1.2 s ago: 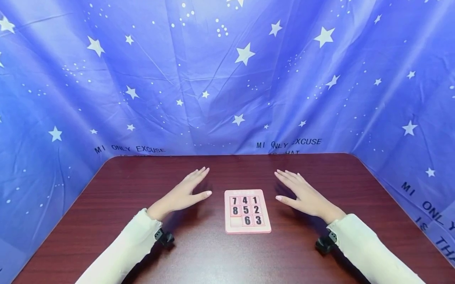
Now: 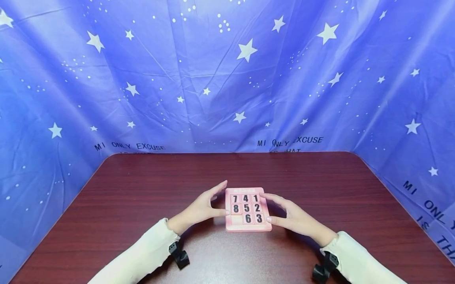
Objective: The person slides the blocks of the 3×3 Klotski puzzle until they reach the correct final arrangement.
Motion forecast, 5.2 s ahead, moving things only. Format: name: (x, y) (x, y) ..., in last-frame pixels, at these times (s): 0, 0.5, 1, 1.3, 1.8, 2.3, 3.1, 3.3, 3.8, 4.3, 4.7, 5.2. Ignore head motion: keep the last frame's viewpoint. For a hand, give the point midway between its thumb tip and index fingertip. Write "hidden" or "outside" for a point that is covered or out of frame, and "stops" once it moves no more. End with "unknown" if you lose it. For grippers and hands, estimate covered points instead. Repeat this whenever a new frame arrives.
pink number 6 tile: (248, 219) (248, 219) (248, 219) (248, 219) (248, 219) (248, 218) (244, 219) (243, 219) (242, 219) (242, 219) (242, 219) (237, 219)
left hand: (231, 197) (233, 197) (234, 203) (235, 206) stops
right hand: (266, 208) (264, 211) (258, 215) (256, 217) (256, 219) (255, 220) (251, 220) (250, 221) (246, 220) (250, 220) (250, 221) (246, 221)

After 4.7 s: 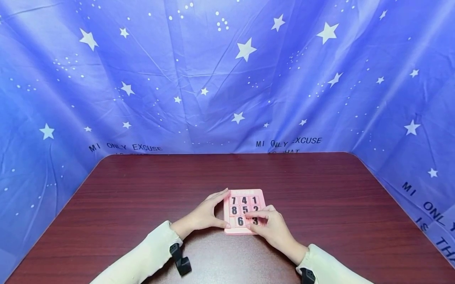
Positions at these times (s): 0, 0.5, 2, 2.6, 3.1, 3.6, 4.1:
pink number 3 tile: (256, 221) (256, 221) (255, 222) (254, 221) (250, 222) (247, 221) (246, 222)
right hand: (249, 223) (245, 224) (263, 221) (264, 221) (261, 222) (256, 223) (262, 217)

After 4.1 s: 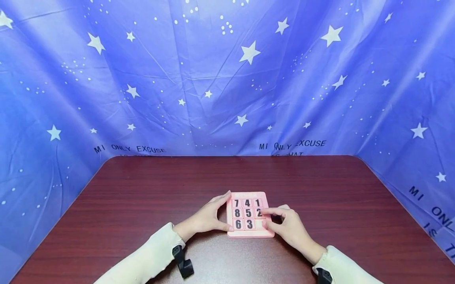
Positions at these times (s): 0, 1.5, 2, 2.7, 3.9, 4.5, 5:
pink number 2 tile: (259, 213) (259, 215) (260, 217) (261, 224) stops
right hand: (265, 220) (268, 216) (269, 220) (270, 226) (266, 203) stops

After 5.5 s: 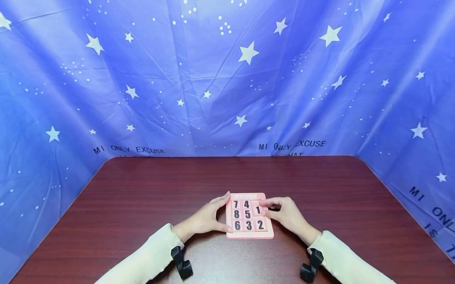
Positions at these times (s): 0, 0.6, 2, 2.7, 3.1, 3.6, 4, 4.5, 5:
pink number 4 tile: (247, 204) (247, 204) (247, 204) (247, 204) (249, 204) (248, 204) (249, 204) (252, 204) (257, 204)
right hand: (265, 210) (265, 214) (247, 203) (247, 203) (251, 203) (247, 203) (247, 204) (251, 205) (256, 204)

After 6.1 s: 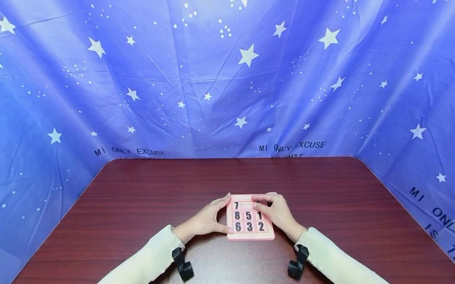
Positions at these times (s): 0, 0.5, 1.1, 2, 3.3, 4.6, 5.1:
pink number 7 tile: (237, 205) (237, 205) (237, 206) (238, 206) (247, 206) hidden (247, 205)
right hand: (256, 203) (246, 203) (240, 204) (242, 205) (251, 206) (244, 213) (243, 216)

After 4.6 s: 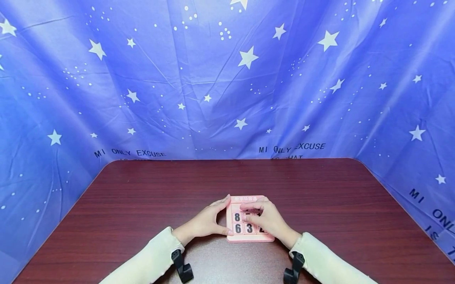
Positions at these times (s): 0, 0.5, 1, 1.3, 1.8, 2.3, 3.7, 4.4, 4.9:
pink number 8 tile: (237, 218) (237, 218) (237, 217) (237, 216) (237, 211) (237, 208) stops
right hand: (244, 214) (243, 218) (243, 217) (244, 216) (244, 211) (243, 207) (247, 221) (246, 229) (244, 231)

